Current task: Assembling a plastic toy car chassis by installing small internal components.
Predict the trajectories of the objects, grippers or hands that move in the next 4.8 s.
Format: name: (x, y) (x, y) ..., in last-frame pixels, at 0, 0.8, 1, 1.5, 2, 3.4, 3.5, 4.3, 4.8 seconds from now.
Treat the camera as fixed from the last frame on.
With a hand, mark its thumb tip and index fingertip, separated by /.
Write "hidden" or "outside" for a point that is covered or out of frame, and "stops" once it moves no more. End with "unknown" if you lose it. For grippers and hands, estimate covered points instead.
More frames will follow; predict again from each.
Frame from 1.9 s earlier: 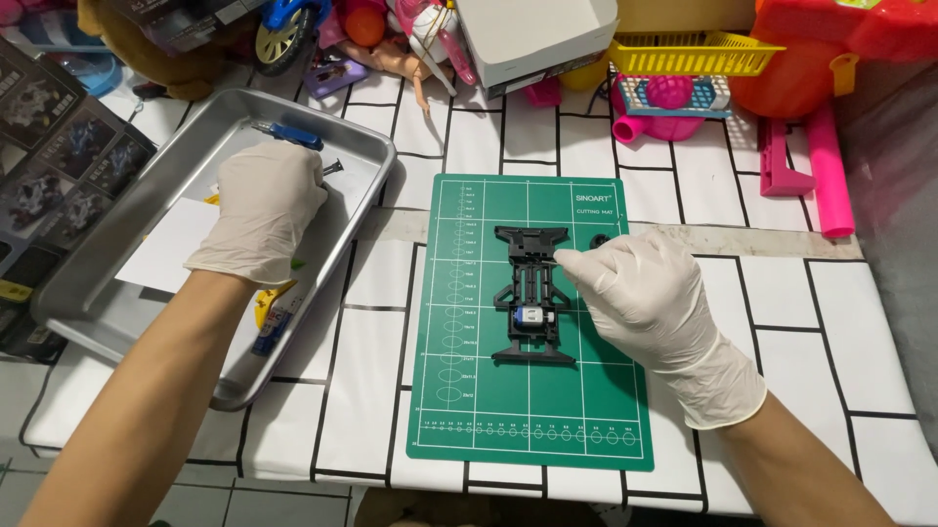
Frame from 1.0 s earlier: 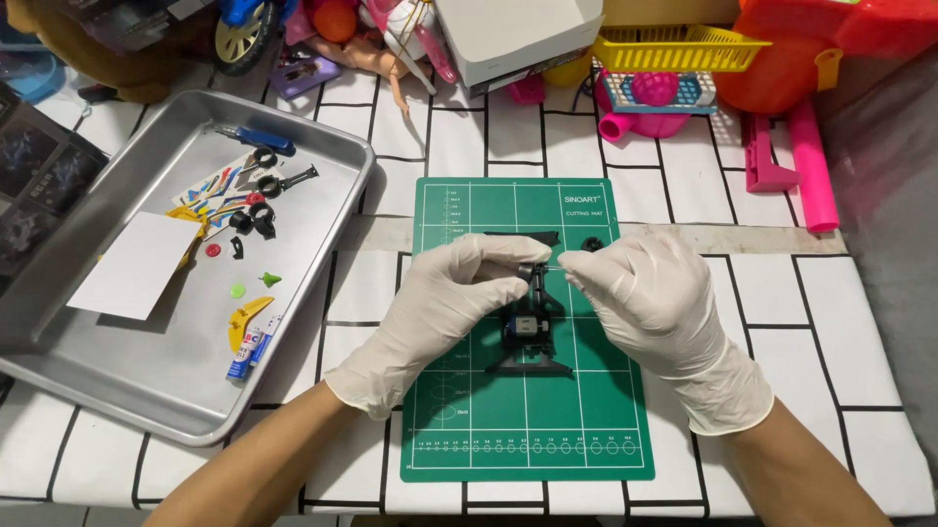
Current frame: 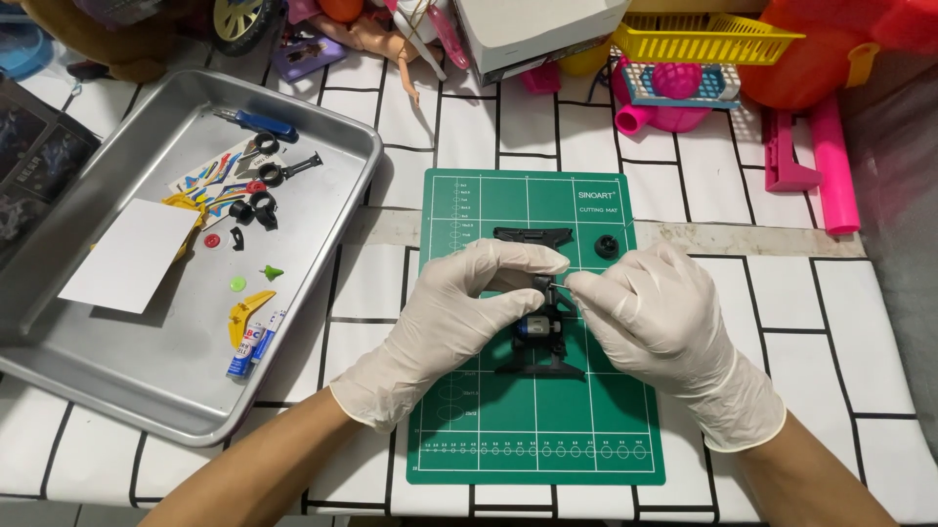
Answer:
left hand: (554, 296)/(560, 253) (556, 296)/(558, 261) (554, 296)/(556, 264) (548, 292)/(554, 263) (550, 296)/(556, 264) (554, 300)/(554, 268) (553, 300)/(553, 268) (557, 308)/(563, 275) (552, 310)/(552, 273)
right hand: (586, 277)/(566, 277) (577, 305)/(554, 318) (574, 307)/(554, 324) (567, 304)/(547, 290) (585, 293)/(557, 284) (587, 297)/(556, 291) (580, 299)/(553, 293) (567, 313)/(547, 316) (563, 308)/(544, 295)

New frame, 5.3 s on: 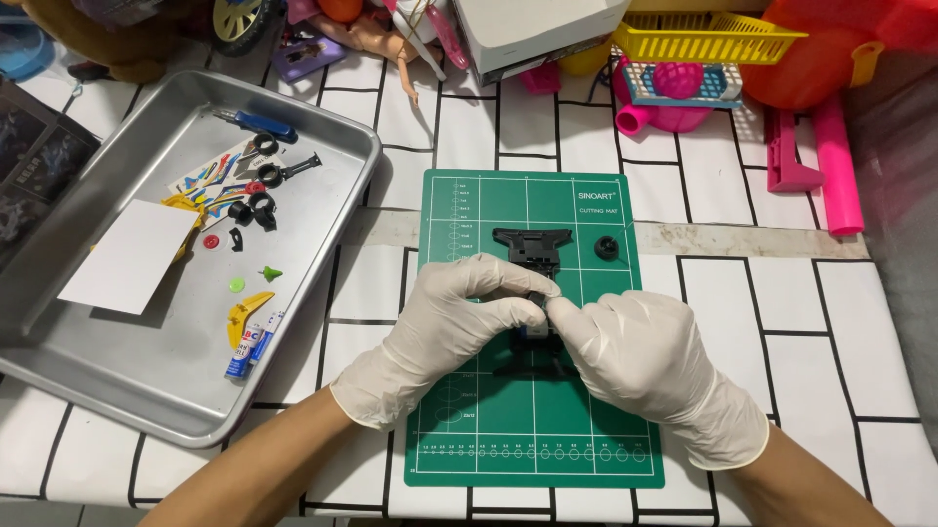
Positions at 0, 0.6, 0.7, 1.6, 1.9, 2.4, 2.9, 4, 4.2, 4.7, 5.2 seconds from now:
black plastic wheel hub: (536, 300) (538, 303) (537, 303) (535, 308) (535, 305) (532, 303) (542, 299) (553, 301) (553, 300) (563, 284) (556, 292)
black rubber tire: (270, 176) (270, 176) (270, 176) (270, 176) (270, 176) (270, 176) (270, 176) (271, 176) (267, 153) (536, 257) (540, 290)
left hand: (561, 321)/(558, 281) (556, 323)/(557, 281) (554, 324)/(555, 281) (557, 320)/(561, 288) (562, 330)/(560, 282) (560, 327)/(555, 285) (554, 314)/(554, 274) (271, 185)/(272, 165) (280, 173)/(270, 141) (532, 273)/(560, 227) (556, 303)/(563, 260)
right hand: (583, 299)/(545, 290) (571, 304)/(541, 296) (561, 305)/(532, 293) (563, 323)/(550, 313) (568, 306)/(541, 291) (584, 301)/(533, 285) (566, 287)/(548, 285) (571, 296)/(570, 299) (565, 299)/(578, 305) (575, 289)/(579, 277) (572, 287)/(557, 282)

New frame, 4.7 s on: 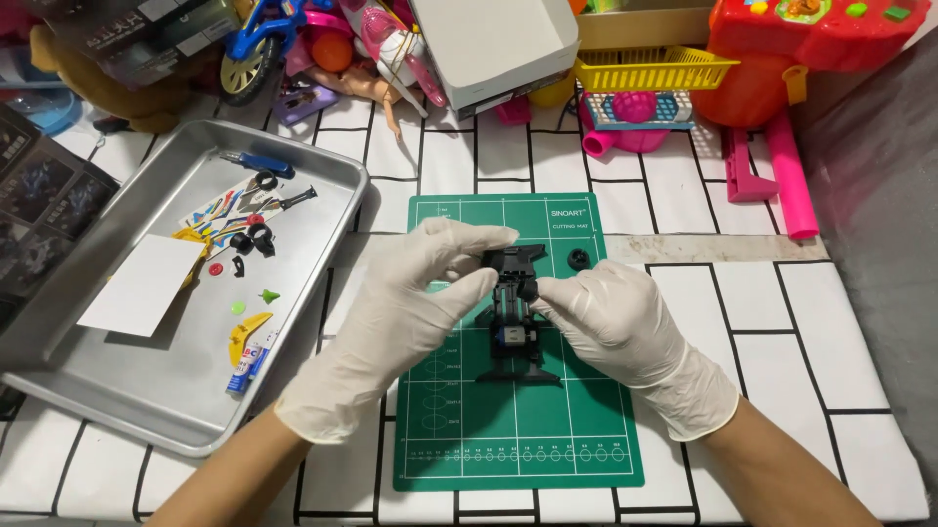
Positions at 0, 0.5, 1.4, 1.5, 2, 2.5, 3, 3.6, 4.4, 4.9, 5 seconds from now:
black plastic wheel hub: (528, 290) (521, 297) (516, 307) (516, 308) (515, 310) (514, 310) (515, 312) (514, 315) (514, 300) stops
black rubber tire: (491, 262) (504, 295) (511, 307) (512, 308) (511, 310) (511, 309) (511, 312) (512, 314) (510, 300) stops
left hand: (491, 278)/(510, 235) (520, 307)/(524, 268) (518, 319)/(524, 283) (515, 320)/(519, 282) (518, 320)/(516, 283) (521, 321)/(519, 284) (524, 324)/(525, 285) (519, 327)/(522, 289) (521, 321)/(517, 274) stops
right hand: (539, 294)/(541, 283) (536, 293)/(523, 289) (533, 301)/(525, 303) (533, 305)/(523, 307) (531, 311)/(517, 311) (530, 307)/(515, 310) (533, 313)/(516, 311) (529, 313)/(514, 312) (531, 296)/(523, 299) (526, 297)/(519, 303) (527, 301)/(516, 304)

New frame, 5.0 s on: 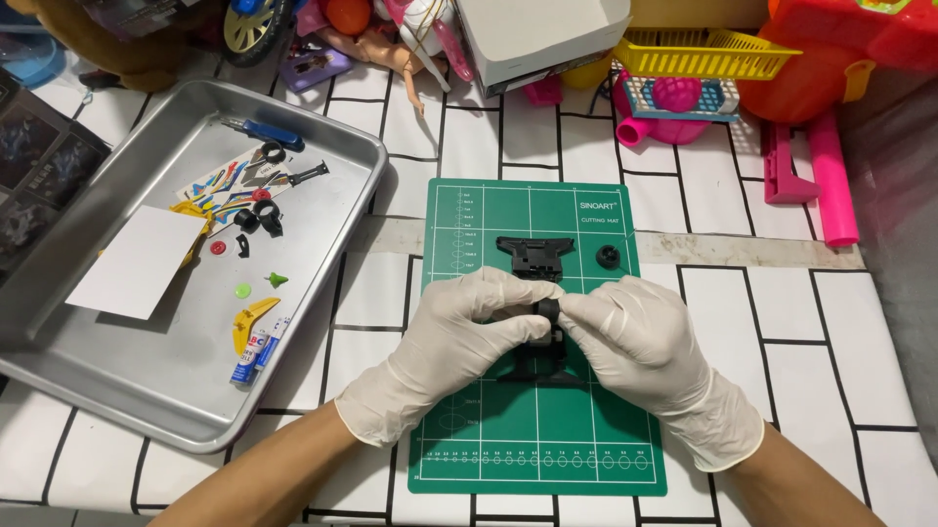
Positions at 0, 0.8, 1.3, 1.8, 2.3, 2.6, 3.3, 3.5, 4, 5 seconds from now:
left hand: (557, 326)/(559, 280) (561, 338)/(571, 301) (568, 339)/(572, 296) (570, 329)/(563, 283) (562, 325)/(559, 293) (560, 328)/(557, 294) (559, 323)/(555, 296) (556, 327)/(552, 300) (560, 329)/(554, 303) (559, 323)/(557, 276)

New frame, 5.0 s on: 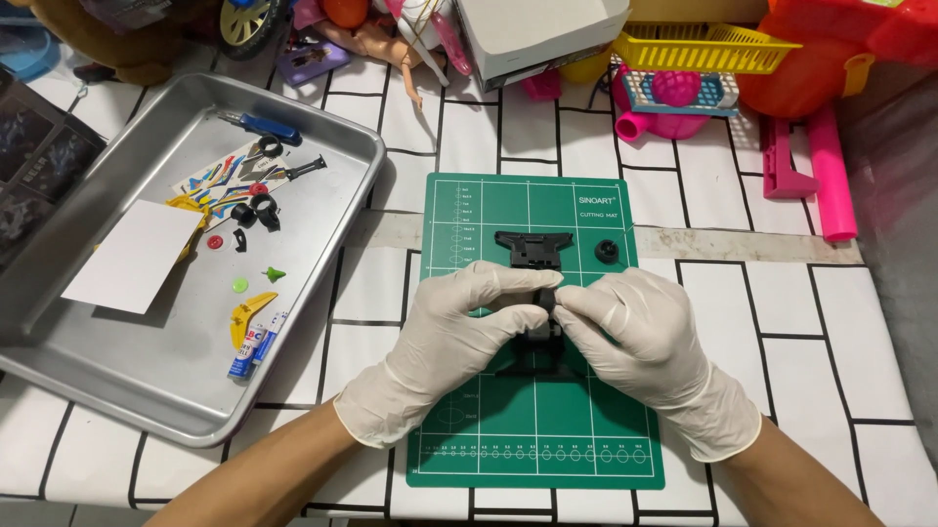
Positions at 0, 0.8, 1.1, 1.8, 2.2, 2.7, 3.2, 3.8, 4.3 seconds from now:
black plastic wheel hub: (547, 299) (549, 309) (548, 304) (546, 294) (545, 303) (547, 297) (540, 286) (622, 276) (625, 269)
black rubber tire: (547, 299) (549, 309) (548, 304) (546, 294) (545, 303) (547, 297) (540, 286) (622, 277) (625, 270)
left hand: (557, 316)/(555, 269) (549, 311)/(550, 285) (550, 311)/(553, 284) (551, 310)/(552, 263) (553, 310)/(552, 274) (552, 311)/(552, 270) (546, 298)/(548, 261) (511, 271)/(526, 249) (526, 288)/(533, 275)
right hand: (561, 294)/(556, 298) (559, 302)/(551, 308) (560, 301)/(550, 305) (561, 295)/(553, 300) (560, 300)/(550, 307) (568, 290)/(558, 296) (584, 280)/(591, 271) (629, 255)/(631, 247) (634, 247)/(634, 241)

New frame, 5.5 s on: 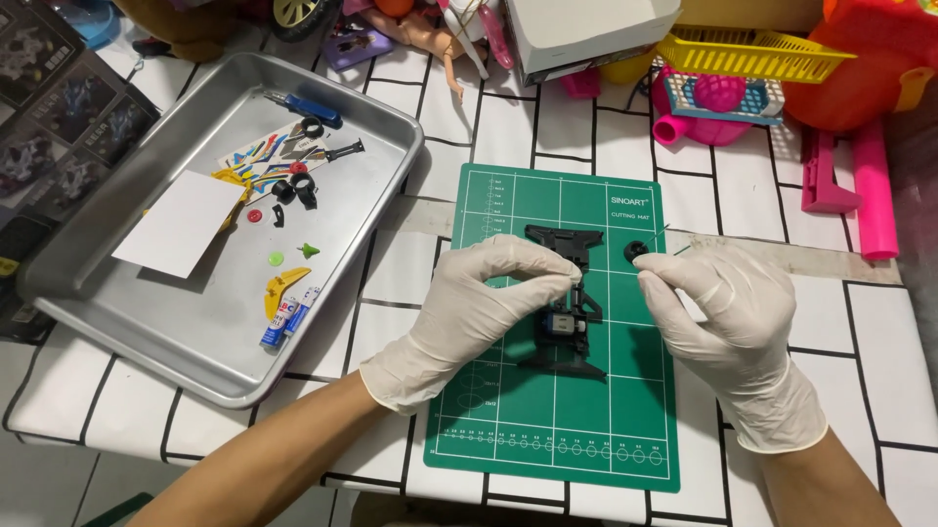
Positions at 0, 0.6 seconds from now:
left hand: (568, 285)/(572, 271) (573, 301)/(570, 298)
right hand: (649, 259)/(645, 263) (629, 276)/(625, 255)

